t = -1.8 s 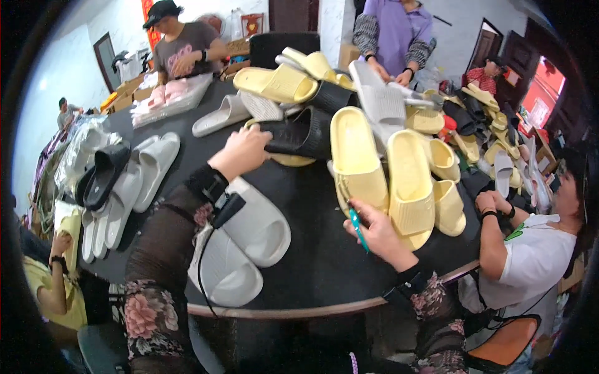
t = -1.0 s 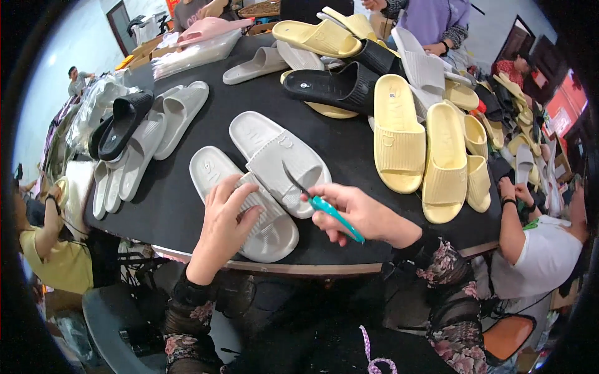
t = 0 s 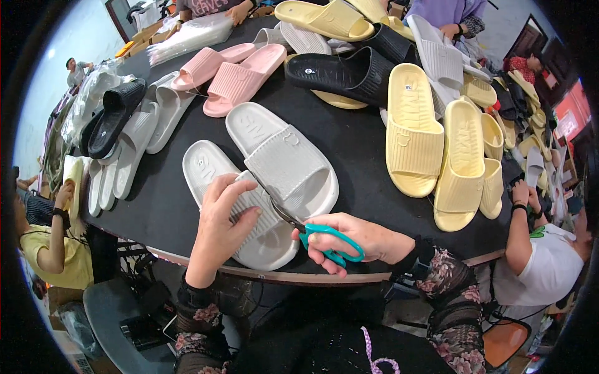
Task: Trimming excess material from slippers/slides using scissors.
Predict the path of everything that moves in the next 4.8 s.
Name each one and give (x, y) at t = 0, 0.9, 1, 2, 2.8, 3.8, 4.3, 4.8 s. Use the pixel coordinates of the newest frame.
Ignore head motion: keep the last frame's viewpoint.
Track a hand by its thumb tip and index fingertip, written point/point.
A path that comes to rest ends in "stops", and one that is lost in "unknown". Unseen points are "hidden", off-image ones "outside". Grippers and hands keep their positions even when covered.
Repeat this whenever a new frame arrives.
teal-handled scissors: (311, 231) (321, 221) (321, 220) (332, 219) (330, 218) (363, 176) (351, 181) (344, 190)
light gray ribbed slide: (241, 208) (242, 208) (242, 208) (242, 208) (242, 208) (269, 186) (281, 141) (284, 144)
light gray ribbed slide: (283, 160) (283, 160) (283, 160) (283, 160) (283, 160) (266, 122) (238, 93) (242, 93)
left hand: (254, 212)/(252, 187) (238, 194)/(241, 174) (237, 191)/(239, 173) (127, 229)/(130, 225) (146, 248)/(141, 237) (269, 154)/(262, 139) (262, 134)/(243, 107) (260, 143)/(235, 111)
right hand: (308, 237)/(298, 242) (318, 229)/(304, 225) (318, 229)/(304, 225) (329, 224)/(314, 214) (327, 227)/(312, 215) (358, 181)/(347, 165) (340, 196)/(352, 163) (335, 207)/(346, 174)

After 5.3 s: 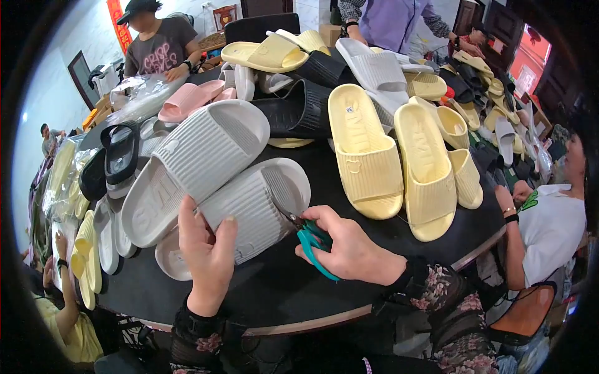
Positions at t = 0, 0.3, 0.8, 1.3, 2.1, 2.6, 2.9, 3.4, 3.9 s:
teal-handled scissors: (307, 234) (308, 231) (310, 222) (313, 216) (327, 204) (328, 205) (326, 205) (323, 202) (342, 184)
light gray ribbed slide: (240, 217) (244, 222) (240, 231) (246, 232) (250, 236) (249, 236) (249, 234) (244, 223) (249, 239)
light gray ribbed slide: (195, 166) (203, 167) (214, 160) (223, 158) (239, 160) (239, 160) (239, 157) (212, 163) (236, 172)
left hand: (226, 219)/(196, 184) (230, 222)/(203, 187) (234, 229)/(217, 191) (239, 233)/(227, 197) (243, 244)/(240, 208) (242, 241)/(238, 208) (243, 239)/(238, 207) (221, 222)/(198, 188) (245, 224)/(241, 190)
right hand: (300, 251)/(306, 217) (300, 246)/(307, 217) (303, 239)/(309, 206) (304, 235)/(310, 201) (314, 222)/(324, 184) (315, 220)/(324, 190) (315, 222)/(322, 191) (312, 215)/(319, 187) (329, 189)/(337, 166)

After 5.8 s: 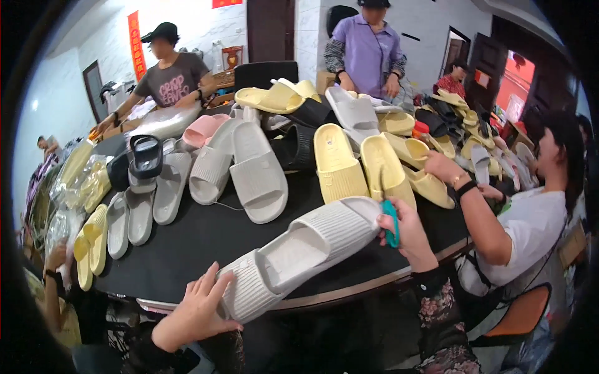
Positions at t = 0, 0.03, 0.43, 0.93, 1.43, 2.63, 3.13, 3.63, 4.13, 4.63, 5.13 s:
teal-handled scissors: (388, 211) (381, 213) (362, 226) (410, 242) (432, 237) (401, 235) (403, 230) (408, 227) (457, 237) (383, 242) (273, 206)
light gray ribbed slide: (267, 276) (261, 278) (265, 274) (303, 247) (344, 225) (385, 196) stops
light gray ribbed slide: (329, 234) (323, 235) (318, 240) (369, 223) (403, 219) (428, 191) (429, 194) stops
left hand: (241, 328)/(231, 273) (240, 330)/(229, 275) (234, 324)/(226, 271) (269, 282)/(276, 235) (325, 247)/(330, 209) (380, 210)/(382, 181) (379, 207)/(379, 183) (239, 178)/(237, 170) (236, 203)/(237, 200) (245, 209)/(244, 205) (258, 215)/(271, 223)
right hand: (380, 218)/(381, 203) (373, 220)/(374, 205) (354, 232)/(354, 219) (400, 247)/(408, 230) (422, 242)/(430, 226) (390, 242)/(398, 223) (394, 236)/(401, 218) (401, 232)/(404, 217) (449, 251)/(453, 225) (380, 257)/(381, 227) (271, 213)/(273, 188)

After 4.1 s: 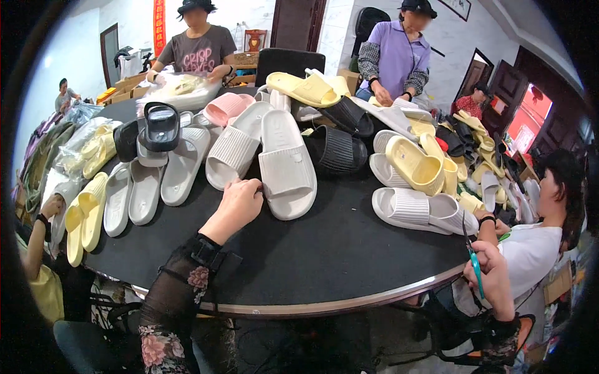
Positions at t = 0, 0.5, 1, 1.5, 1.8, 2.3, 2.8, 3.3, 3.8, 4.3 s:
teal-handled scissors: (474, 259) (422, 258) (308, 205) (283, 213) (294, 216) (291, 220) (289, 218) (290, 222) (290, 213) (293, 221)
left hand: (255, 194)/(256, 190) (266, 201)/(265, 197) (288, 213)/(297, 222) (280, 204)/(290, 214) (286, 215)/(295, 223) (284, 213)/(291, 221) (285, 213)/(291, 220) (283, 215)/(289, 222) (283, 203)/(288, 212) (283, 208)/(288, 218)
right hand: (464, 271)/(471, 247) (418, 273)/(421, 243) (306, 213)/(309, 186) (285, 227)/(287, 204) (297, 242)/(295, 217) (329, 320)/(329, 319) (378, 362)/(373, 359) (382, 354)/(380, 350) outside outside

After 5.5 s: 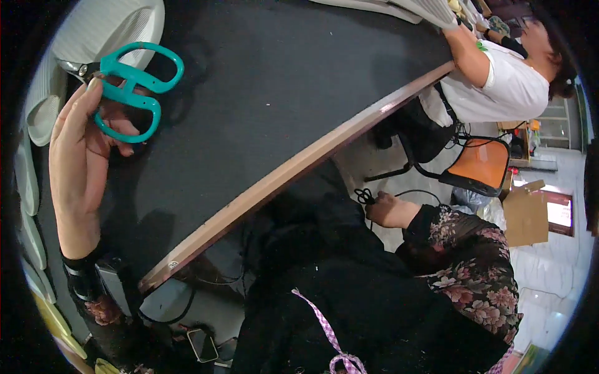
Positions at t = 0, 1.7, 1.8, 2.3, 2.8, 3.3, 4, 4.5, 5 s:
teal-handled scissors: (122, 82) (139, 44) (144, 31) outside outside outside outside outside (193, 7)
light gray ribbed slide: (108, 28) (108, 28) (108, 28) (108, 28) (102, 27) (97, 27) (94, 60) (70, 75) (93, 55)
light gray ribbed slide: (45, 101) (45, 101) (45, 101) (45, 101) hidden (59, 115) (71, 167) hidden hidden
left hand: (94, 83)/(115, 86) (104, 85)/(129, 68) (94, 85)/(118, 69) (49, 100)/(46, 93) (73, 72)/(64, 45) (65, 57)/(59, 76) (67, 80)/(58, 112) unknown
right hand: (376, 215)/(374, 214) (144, 67)/(130, 21) (147, 58)/(134, 16) unknown

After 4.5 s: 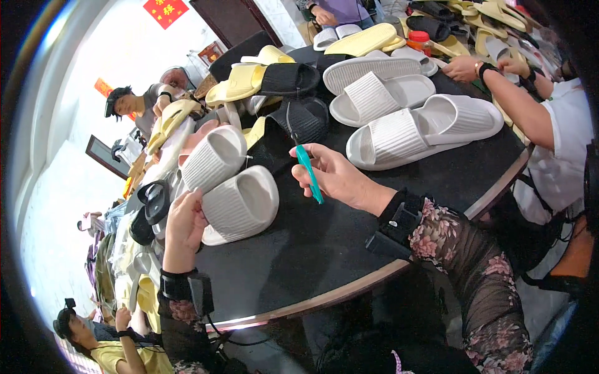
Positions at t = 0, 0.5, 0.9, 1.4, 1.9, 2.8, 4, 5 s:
teal-handled scissors: (303, 161) (301, 193) (303, 197) (301, 208) (302, 208) (303, 205) (305, 196) (300, 191)
light gray ribbed slide: (236, 206) (249, 196) (251, 195) (243, 196) (251, 195) (254, 193) (262, 194) (265, 204)
light gray ribbed slide: (208, 165) (212, 173) (213, 177) (200, 186) (196, 193) (192, 190) (196, 183) (228, 163)
left hand: (199, 187)/(203, 193) (221, 196)/(218, 183) (237, 202)/(221, 180) (224, 207)/(205, 191) (232, 212)/(206, 194) (236, 213)/(207, 193) (245, 215)/(215, 193) (233, 206)/(230, 195)
right hand: (295, 172)/(292, 158) (288, 211)/(295, 183) (293, 217)/(303, 193) (294, 227)/(303, 199) (297, 226)/(304, 199) (298, 217)/(306, 197) (300, 207)/(308, 185) (296, 210)/(297, 181)

